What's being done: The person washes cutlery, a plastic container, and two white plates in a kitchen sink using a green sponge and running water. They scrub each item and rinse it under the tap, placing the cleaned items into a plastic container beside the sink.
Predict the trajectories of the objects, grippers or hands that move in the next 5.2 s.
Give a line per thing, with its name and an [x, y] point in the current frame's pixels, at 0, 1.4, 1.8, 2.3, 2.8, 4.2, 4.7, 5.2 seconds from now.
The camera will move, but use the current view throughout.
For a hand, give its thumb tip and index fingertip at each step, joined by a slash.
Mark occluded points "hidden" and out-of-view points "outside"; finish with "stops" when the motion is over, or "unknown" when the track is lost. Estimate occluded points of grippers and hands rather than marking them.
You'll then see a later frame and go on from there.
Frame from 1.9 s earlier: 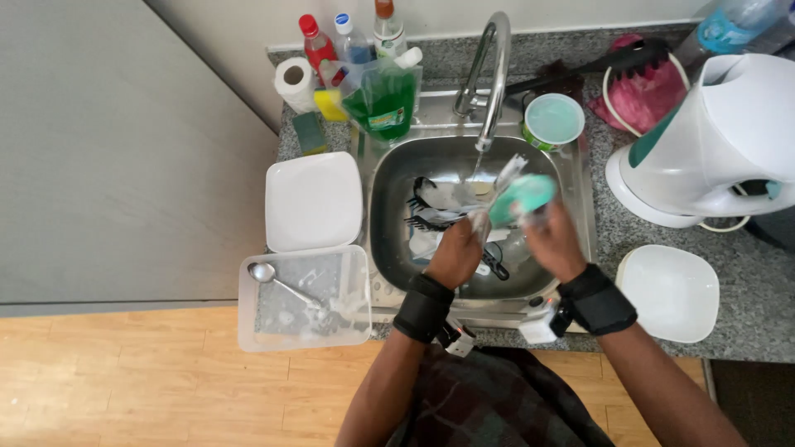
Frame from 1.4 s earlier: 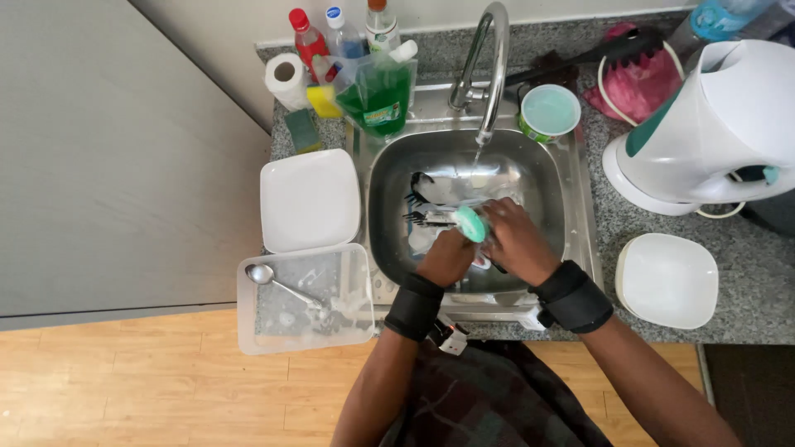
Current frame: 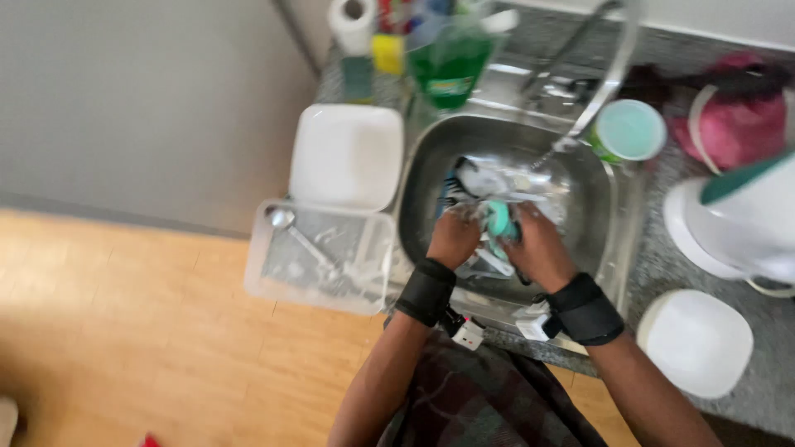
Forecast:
green sponge: [499, 223] [316, 228] [313, 227] [304, 225] [301, 219] [276, 210] [404, 179] [501, 220]
metal spoon: [302, 238] [302, 238] [294, 229] [298, 223] [281, 224] [264, 211] [354, 220] [472, 232]
left hand: [479, 215]/[481, 218] [310, 242]/[310, 242] [310, 238]/[313, 248] [317, 238]/[313, 238] [299, 229]/[293, 239] [281, 228]/[271, 214] [354, 217]/[362, 205] [463, 249]/[478, 232]
right hand: [500, 236]/[503, 209] [316, 231]/[317, 233] [315, 229]/[317, 231] [307, 227]/[304, 225] [302, 220]/[293, 221] [279, 217]/[271, 203] [406, 194]/[400, 177] [503, 212]/[494, 200]

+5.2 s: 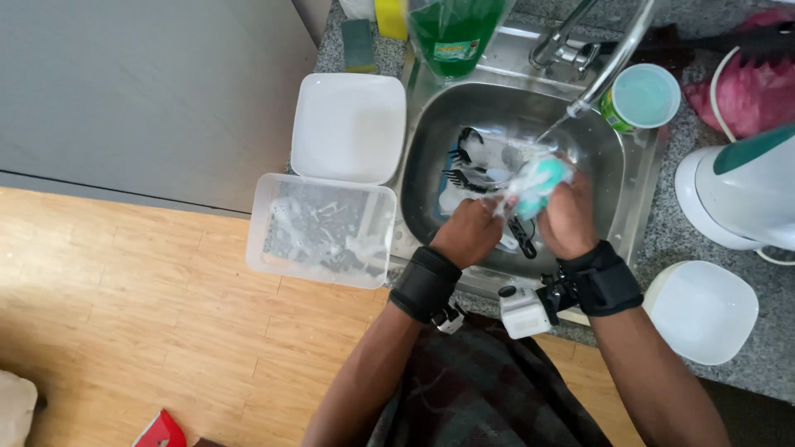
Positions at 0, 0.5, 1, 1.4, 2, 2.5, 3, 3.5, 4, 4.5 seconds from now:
green sponge: [539, 185] [560, 180] [630, 183] [558, 190] [599, 210] [566, 203] [554, 199] [665, 129] [652, 107] [652, 107]
metal spoon: [509, 199] [537, 191] [553, 191] [532, 194] [499, 190] hidden hidden hidden hidden hidden
left hand: [500, 216]/[514, 199] [527, 213]/[530, 205] [547, 208]/[542, 206] [526, 204]/[525, 201] [478, 200]/[472, 206] [479, 199]/[470, 202] [523, 207]/[507, 208] [609, 172]/[599, 157] [556, 147]/[550, 144] [549, 152]/[548, 145]
right hand: [543, 177]/[534, 165] [583, 196]/[569, 170] [640, 184]/[638, 164] [552, 226]/[559, 188] [600, 233]/[611, 203] [568, 216]/[582, 182] [552, 207]/[569, 182] [665, 132]/[696, 110] [584, 163]/[589, 142] [557, 145]/[551, 137]

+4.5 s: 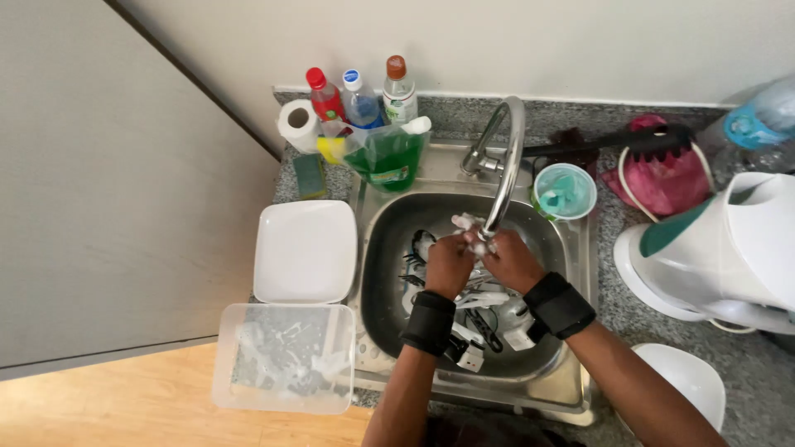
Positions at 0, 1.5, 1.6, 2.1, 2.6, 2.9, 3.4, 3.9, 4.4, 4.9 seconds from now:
left hand: [471, 247]/[471, 240] [491, 256]/[493, 218] [488, 256]/[489, 217] [479, 246]/[483, 225] [479, 245]/[481, 227] [470, 243]/[472, 228] [487, 259]/[487, 247] [478, 242]/[482, 225] [478, 238]/[476, 218] [474, 229]/[486, 221]
right hand: [472, 244]/[468, 236] [476, 221]/[466, 189] [469, 231]/[461, 195] [472, 220]/[465, 208] [478, 241]/[472, 241] [479, 250]/[465, 239] [475, 252]/[462, 239] [487, 243]/[480, 227] [476, 220]/[464, 217] [473, 221]/[464, 219]

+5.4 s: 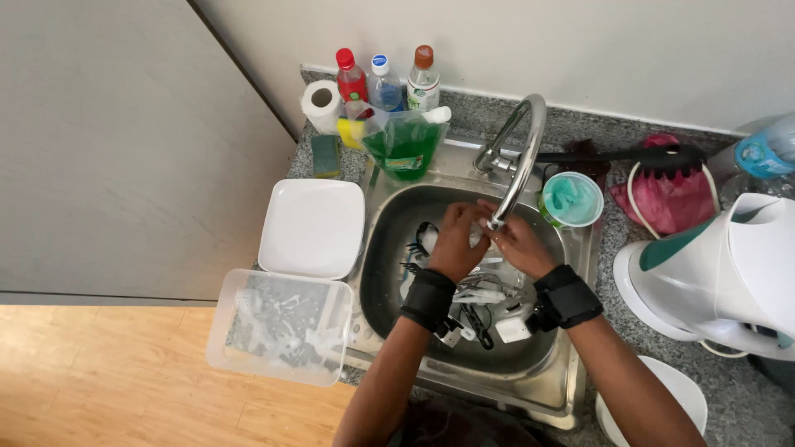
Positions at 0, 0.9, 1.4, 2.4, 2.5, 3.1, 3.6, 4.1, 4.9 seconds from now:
clear plastic container: [280, 327] [280, 327] [280, 327] [280, 327] [280, 327] [280, 327] [280, 327] [250, 318] [330, 303]
left hand: [483, 235]/[484, 213] [487, 240]/[487, 231] [471, 229]/[476, 220] [459, 270]/[456, 247] [452, 284]/[459, 255] [402, 290]/[407, 271] [400, 288]/[406, 255] [309, 294]/[307, 277] [279, 297]/[251, 280]
right hand: [482, 224]/[478, 206] [468, 265]/[466, 251] [473, 250]/[467, 237] [464, 276]/[456, 260] [463, 262]/[455, 247] [455, 242]/[454, 227] [425, 270]/[420, 247] [346, 311]/[339, 294] [390, 294]/[393, 279]

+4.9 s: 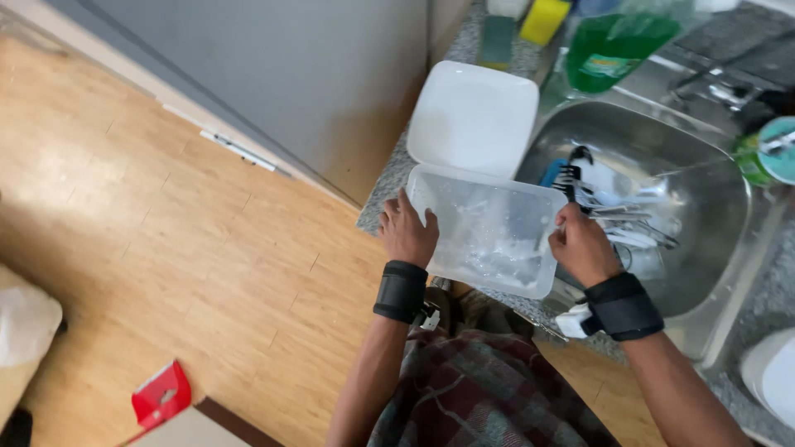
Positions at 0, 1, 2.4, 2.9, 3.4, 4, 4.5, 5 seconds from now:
green sponge: [780, 149] [780, 149] [760, 154] [788, 152] [791, 219] [635, 242] [547, 245] [598, 239]
clear plastic container: [482, 231] [619, 214] [675, 209] [687, 192] [654, 191] [581, 225] [561, 269] [591, 280]
left hand: [428, 213]/[400, 188] [610, 188]/[623, 152] [717, 189]/[701, 146] [727, 187]/[732, 130] [670, 209]/[707, 139] [559, 231]/[539, 190] [535, 247]/[520, 205] [576, 264]/[567, 214]
right hand: [553, 236]/[563, 221] [758, 199]/[769, 185] [737, 168]/[760, 148] outside outside [660, 244]/[658, 231] [543, 259]/[570, 228] [596, 258]/[609, 239]

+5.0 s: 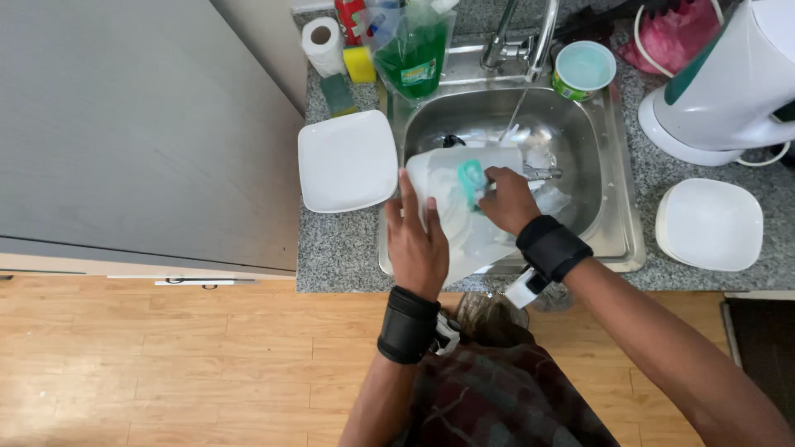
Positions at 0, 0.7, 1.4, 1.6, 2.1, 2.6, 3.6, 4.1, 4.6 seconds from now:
green sponge: [472, 183] [488, 196] [487, 198] [486, 187] [447, 200] [461, 169] [486, 206] [493, 198] [462, 236]
clear plastic container: [462, 211] [475, 201] [474, 206] [478, 210] [457, 198] [466, 204] [467, 191] [474, 202] [456, 192]
left hand: [431, 202]/[400, 170] [437, 191]/[408, 159] [435, 195]/[405, 166] [453, 201]/[420, 169] [409, 186]/[381, 162] [435, 189]/[403, 163] [430, 181]/[396, 154] [430, 187]/[402, 161] [435, 181]/[401, 153]
right hand: [482, 198]/[482, 179] [492, 212]/[493, 190] [492, 200]/[489, 179] [483, 182]/[489, 167] [465, 230]/[456, 226] [467, 187]/[458, 161] [495, 216]/[493, 199] [492, 216]/[492, 168] [453, 241]/[441, 218]

